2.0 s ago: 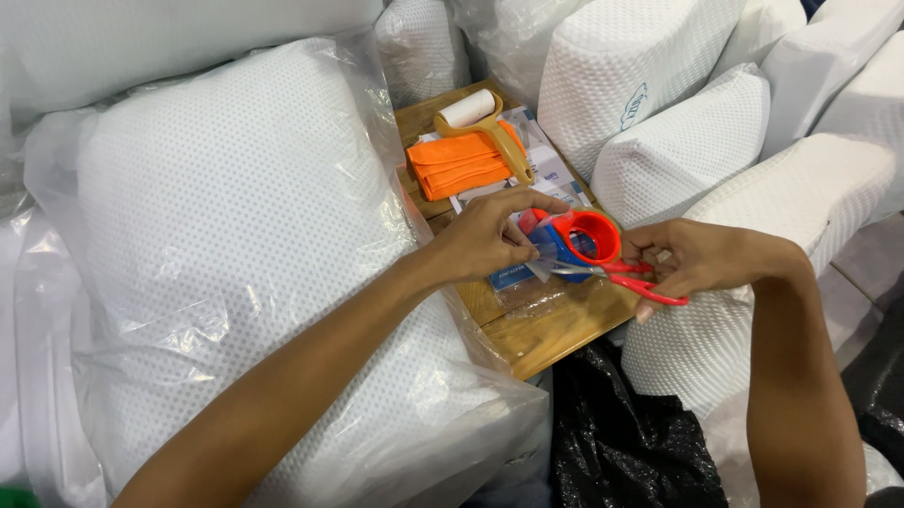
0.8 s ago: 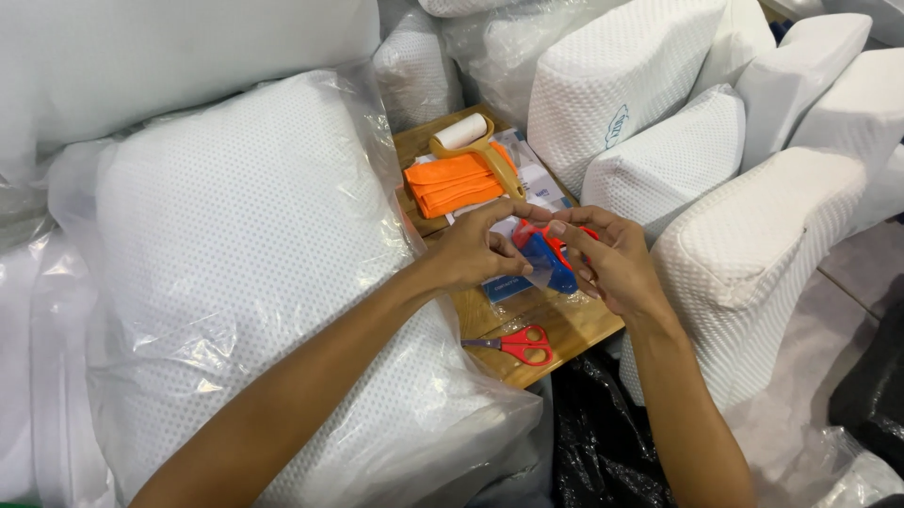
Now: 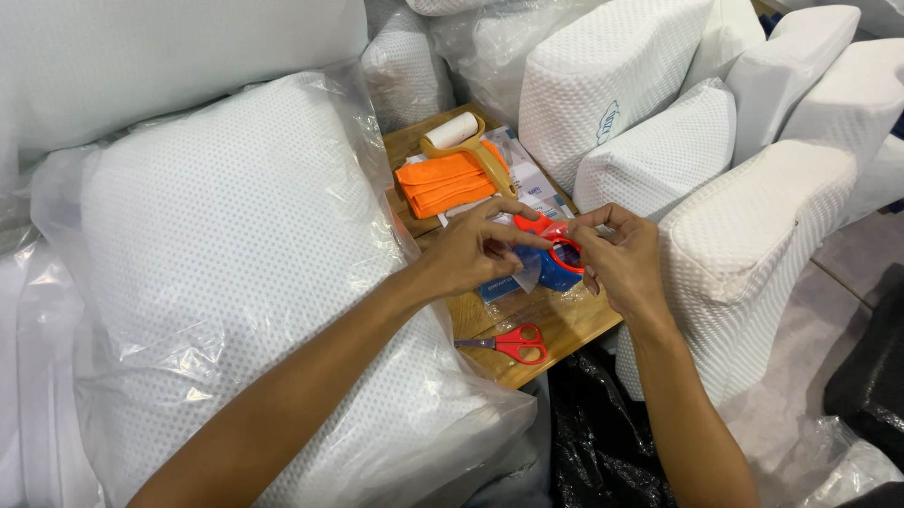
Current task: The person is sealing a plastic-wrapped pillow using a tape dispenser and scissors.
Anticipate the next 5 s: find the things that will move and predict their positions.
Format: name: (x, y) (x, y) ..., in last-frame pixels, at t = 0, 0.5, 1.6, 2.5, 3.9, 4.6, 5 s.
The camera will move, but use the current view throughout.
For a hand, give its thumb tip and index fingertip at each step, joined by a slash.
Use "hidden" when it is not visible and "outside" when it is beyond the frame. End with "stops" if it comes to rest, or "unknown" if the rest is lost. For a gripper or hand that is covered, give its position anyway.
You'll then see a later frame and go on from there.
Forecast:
narrow strip of clear tape: (557, 233) (555, 226) (554, 231) (561, 233) (571, 233) (587, 262) (579, 270)
left hand: (518, 266)/(546, 242) (518, 262)/(545, 222) (517, 265)/(537, 235) (522, 270)/(548, 239) (516, 268)/(533, 241) stops
right hand: (570, 231)/(573, 229) (570, 230)/(572, 231) (584, 224)/(581, 225) (578, 229)/(578, 231) (589, 231)/(593, 235) (606, 270)/(598, 288) (604, 278)/(597, 294)

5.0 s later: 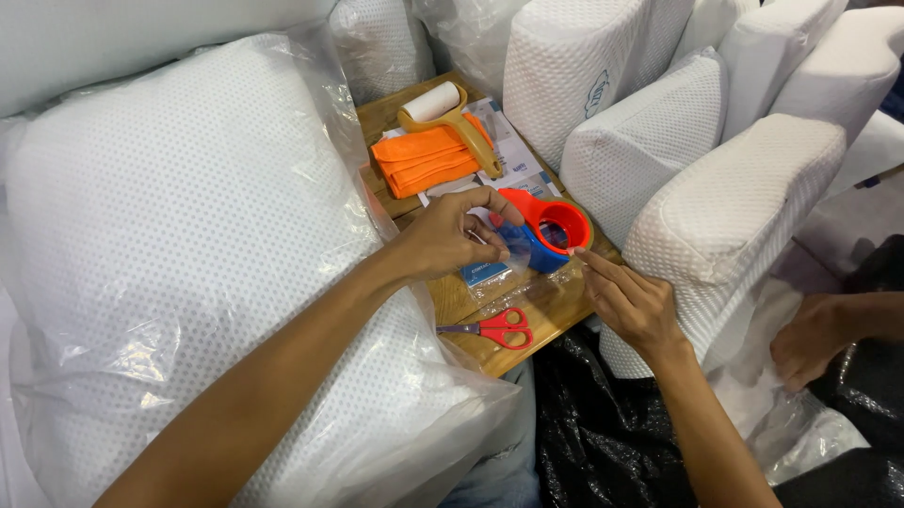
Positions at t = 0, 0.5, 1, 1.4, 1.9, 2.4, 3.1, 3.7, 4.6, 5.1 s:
red-handled scissors: (492, 327) (492, 327) (492, 327) (492, 327) (492, 327) (492, 327) (492, 327) (492, 327) (489, 328) (513, 324)
left hand: (503, 257)/(517, 222) (506, 254)/(520, 217) (501, 254)/(516, 220) (515, 260)/(520, 226) (524, 265)/(520, 230) (521, 246)/(514, 240) (514, 242)/(512, 243) (510, 244)/(506, 239) (505, 240)/(509, 233) (502, 242)/(519, 220)
right hand: (594, 262)/(587, 278) (591, 272)/(581, 278) (594, 281)/(597, 272) (531, 278)/(540, 255) (538, 255)/(536, 257) (532, 263)/(532, 262) (526, 242)/(525, 255) (537, 227)/(527, 236) (518, 332)/(509, 318) (538, 335)/(539, 319)

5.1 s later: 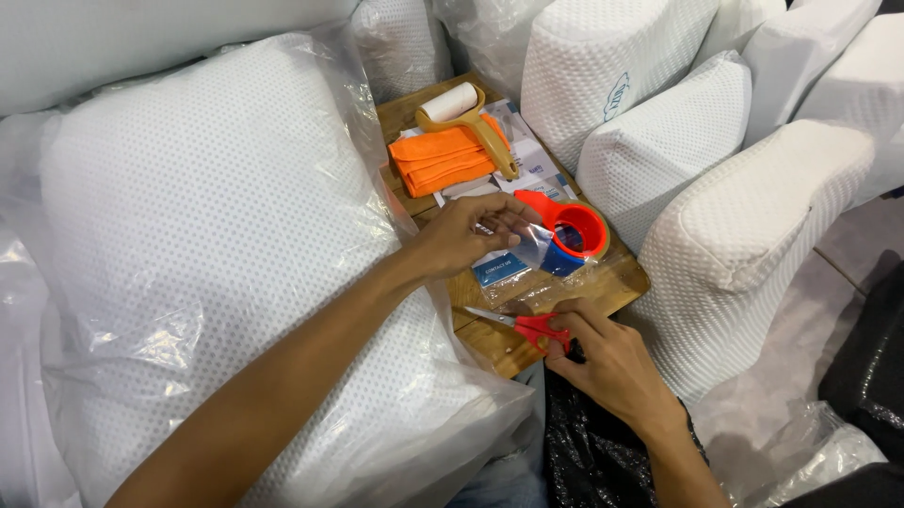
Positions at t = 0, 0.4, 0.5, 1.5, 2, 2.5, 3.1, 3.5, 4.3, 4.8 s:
red-handled scissors: (528, 326) (621, 296) (621, 295) (606, 270) (598, 267) stops
right hand: (553, 338)/(555, 322) (629, 326)/(636, 321) (623, 335)/(635, 315) (611, 299)/(628, 296) (602, 295)/(624, 290) (602, 293)/(627, 288) (602, 289)/(623, 289) (597, 289)/(624, 288) (599, 287)/(610, 281) (600, 289)/(614, 283)

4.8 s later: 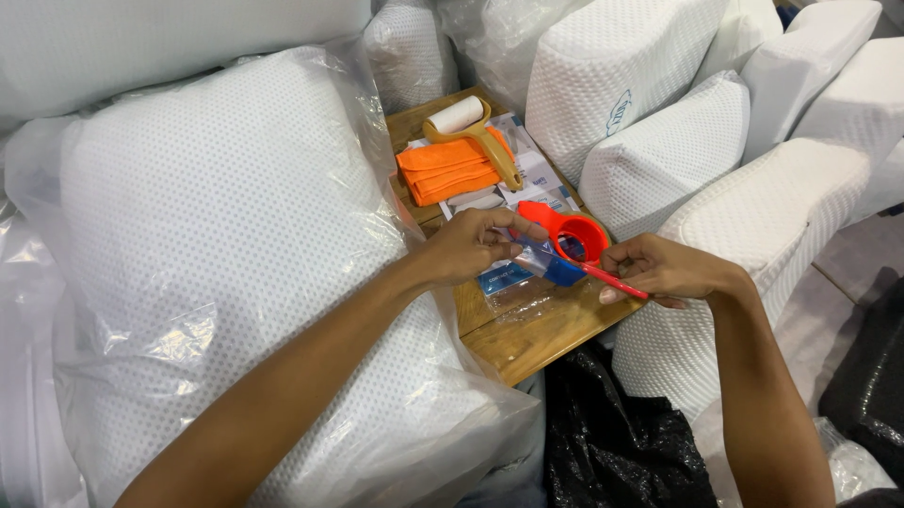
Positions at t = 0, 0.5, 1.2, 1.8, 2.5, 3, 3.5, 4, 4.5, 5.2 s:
red-handled scissors: (596, 274) (596, 273) (594, 273) (588, 271) (584, 268) (583, 268) (581, 268) (581, 278) (559, 345) (512, 342)
right hand: (601, 298)/(615, 293) (599, 307)/(614, 292) (596, 299)/(630, 285) (594, 293)/(601, 291) (591, 283)/(600, 290) (592, 281)/(601, 288) (591, 281)/(606, 286) (593, 296)/(606, 290) (576, 361)/(589, 336) (559, 249)/(569, 236)

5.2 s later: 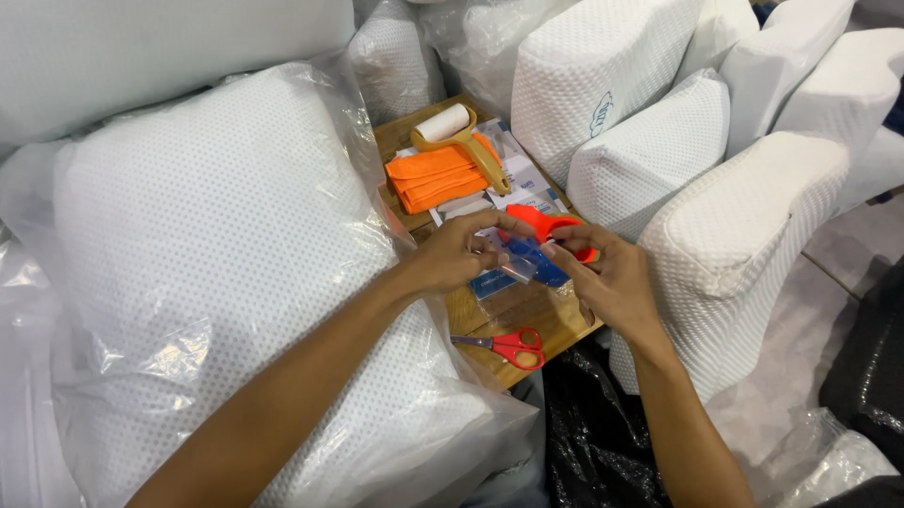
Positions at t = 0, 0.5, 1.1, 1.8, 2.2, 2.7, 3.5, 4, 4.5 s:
narrow strip of clear tape: (538, 240) (545, 237) (600, 257) (591, 266) (590, 265) (587, 268) (584, 267) hidden hidden
right hand: (545, 250)/(556, 237) (550, 234)/(550, 235) (626, 259)/(617, 252) (622, 274)/(598, 253) (619, 274)/(594, 256) (618, 278)/(591, 261) (603, 295)/(589, 256) (564, 272)/(563, 259) (541, 257)/(543, 258)

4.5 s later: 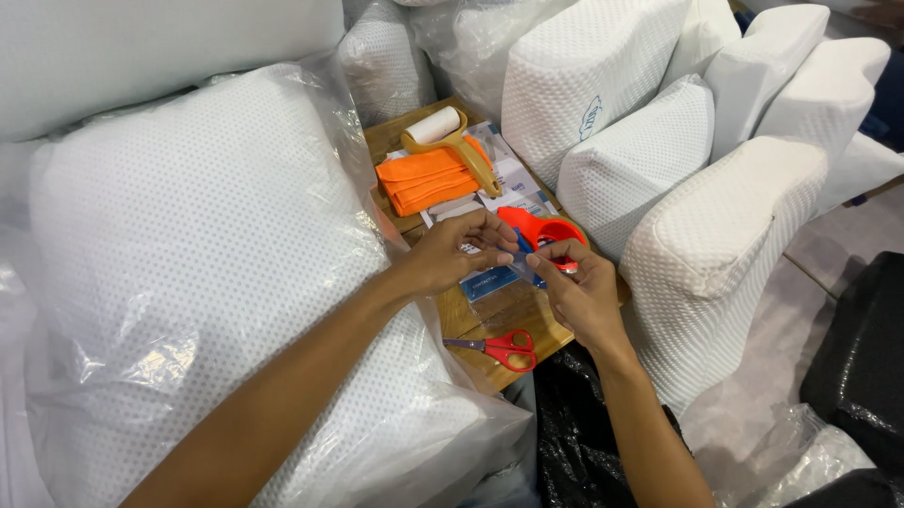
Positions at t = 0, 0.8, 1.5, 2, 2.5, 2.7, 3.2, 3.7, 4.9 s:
red-handled scissors: (496, 347) (496, 347) (492, 347) (490, 348) (490, 348) (490, 348) (490, 348) (490, 349) (593, 294)
piece of clear tape: (521, 264) (527, 253) (520, 252) (520, 255) (515, 255) (504, 257) (501, 264) (500, 253) (506, 258)
left hand: (512, 258)/(514, 237) (508, 260)/(524, 252) (504, 258)/(513, 250) (500, 258)/(510, 252) (499, 259)/(496, 240) (504, 236)/(502, 226) (507, 246)/(504, 250) (500, 235)/(495, 246) (497, 247)/(508, 246)
right hand: (534, 258)/(536, 259) (544, 241)/(550, 236) (520, 353)/(516, 340) (524, 244)/(531, 244) (523, 242)/(533, 241) (510, 248)/(522, 245) (506, 257)/(516, 246) (507, 378)/(510, 359) (616, 324)/(629, 306)

